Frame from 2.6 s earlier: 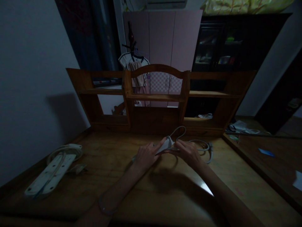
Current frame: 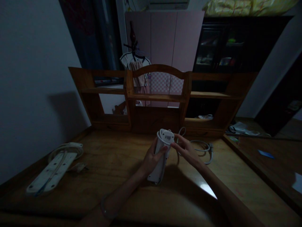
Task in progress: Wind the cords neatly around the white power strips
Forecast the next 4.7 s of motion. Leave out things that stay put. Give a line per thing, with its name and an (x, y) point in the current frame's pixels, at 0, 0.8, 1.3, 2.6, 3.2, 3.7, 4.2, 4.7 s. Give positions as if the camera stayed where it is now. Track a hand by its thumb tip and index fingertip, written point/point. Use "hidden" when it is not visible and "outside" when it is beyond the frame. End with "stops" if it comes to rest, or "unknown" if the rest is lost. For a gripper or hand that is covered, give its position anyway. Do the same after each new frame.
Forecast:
white power strip with grey cord: (160, 156) (161, 155) (161, 155) (161, 156) (146, 135) (156, 148) (162, 160) (161, 150)
right hand: (172, 144)/(170, 136) (172, 146)/(169, 132) (172, 145)/(173, 144) (170, 144)/(172, 147) (171, 147)/(170, 145) (170, 155)/(166, 151) (173, 152)/(181, 151) (174, 141)/(175, 151)

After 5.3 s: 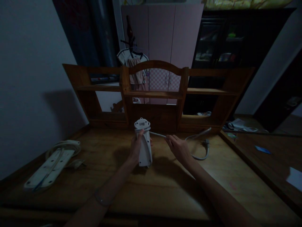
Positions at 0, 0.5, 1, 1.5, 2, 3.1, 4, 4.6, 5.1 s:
white power strip with grey cord: (144, 143) (150, 150) (152, 151) (155, 155) (155, 153) (146, 135) (158, 146) (167, 158) (157, 138)
left hand: (143, 132)/(149, 134) (151, 136)/(158, 145) (152, 137)/(160, 145) (159, 141)/(162, 145) (160, 143)/(161, 142) (153, 139)/(142, 130) (163, 153)/(166, 143) (166, 158)/(171, 151) (163, 144)/(156, 131)
right hand: (168, 140)/(167, 140) (170, 138)/(173, 134) (163, 146)/(166, 146) (168, 143)/(169, 143) (167, 144)/(168, 145) (166, 146)/(164, 143) (168, 149)/(174, 148) (173, 138)/(179, 147) (173, 138)/(171, 140)

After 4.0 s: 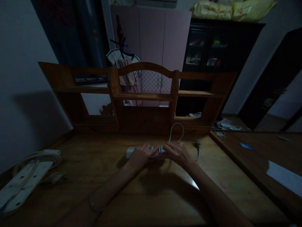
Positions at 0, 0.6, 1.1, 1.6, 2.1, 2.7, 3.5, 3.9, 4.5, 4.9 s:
white power strip with grey cord: (150, 151) (159, 164) (149, 142) (138, 147) (142, 149) (141, 137) (145, 147) (152, 156) (160, 167) (161, 166)
left hand: (156, 157)/(158, 147) (158, 164)/(163, 156) (155, 149)/(148, 135) (139, 135)/(145, 142) (144, 138)/(147, 138) (149, 140)/(141, 132) (148, 151)/(149, 140) (161, 161)/(159, 154) (163, 167)/(163, 164) (162, 166)/(168, 154)
right hand: (160, 153)/(166, 153) (165, 142)/(172, 150) (165, 141)/(163, 143) (161, 143)/(165, 145) (165, 140)/(166, 138) (158, 150)/(161, 150) (153, 157)/(156, 157) (162, 152)/(166, 155) (163, 144)/(173, 152) (161, 145)/(168, 154)

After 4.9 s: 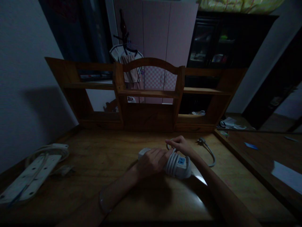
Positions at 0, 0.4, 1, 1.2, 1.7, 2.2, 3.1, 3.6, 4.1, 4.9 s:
white power strip with grey cord: (166, 162) (156, 141) (144, 141) (144, 142) (150, 139) (151, 140) (147, 145) (160, 156) (162, 156) (141, 137)
left hand: (167, 162)/(173, 151) (162, 148)/(156, 135) (147, 132)/(149, 133) (148, 133)/(150, 136) (160, 144)/(151, 132) (157, 145)/(151, 135) (151, 149)/(154, 139) (163, 157)/(161, 154) (166, 161)/(167, 143) (145, 132)/(146, 132)
right hand: (167, 142)/(173, 150) (168, 138)/(167, 145) (171, 141)/(164, 135) (169, 143)/(162, 137) (166, 145)/(162, 140) (161, 148)/(160, 146) (166, 146)/(163, 142) (170, 142)/(167, 138) (170, 143)/(169, 145) (171, 136)/(170, 134)

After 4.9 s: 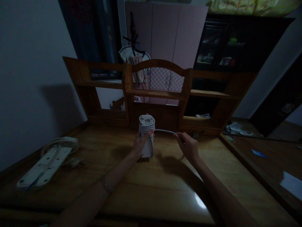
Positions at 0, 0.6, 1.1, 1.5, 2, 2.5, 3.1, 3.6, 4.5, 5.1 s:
white power strip with grey cord: (147, 136) (154, 147) (156, 146) (158, 143) (158, 143) (150, 136) (159, 144) (169, 160) (164, 144) (152, 138)
left hand: (152, 132)/(152, 131) (157, 136)/(161, 141) (160, 138)/(163, 142) (162, 143)/(165, 143) (165, 145)/(162, 144) unknown
right hand: (177, 137)/(176, 135) (170, 145)/(166, 141) (173, 143)/(169, 141) (174, 140)/(171, 138) (172, 141)/(173, 143) (171, 143)/(171, 144) (168, 149)/(170, 148) (178, 145)/(185, 143) (175, 144)/(175, 143) (176, 138)/(176, 139)

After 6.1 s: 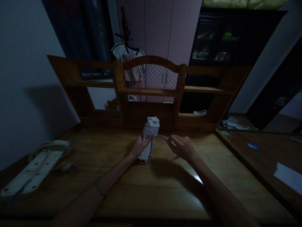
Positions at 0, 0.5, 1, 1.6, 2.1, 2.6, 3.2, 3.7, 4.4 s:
white power strip with grey cord: (149, 139) (148, 137) (142, 133) (147, 134) (151, 139) (162, 154) (172, 172) (169, 163) (152, 137)
left hand: (152, 136)/(152, 139) (152, 135)/(150, 134) (146, 131)/(144, 131) (152, 139)/(146, 131) (155, 145)/(151, 136) (163, 160)/(162, 149) (167, 167)/(169, 164) (166, 166)/(170, 153) (157, 141)/(153, 136)
right hand: (168, 141)/(171, 143) (167, 140)/(170, 141) (173, 135)/(172, 133) (165, 146)/(162, 145) (161, 150)/(160, 149) (165, 145)/(170, 149) (163, 146)/(171, 155) (163, 140)/(165, 150) (161, 142)/(159, 138)

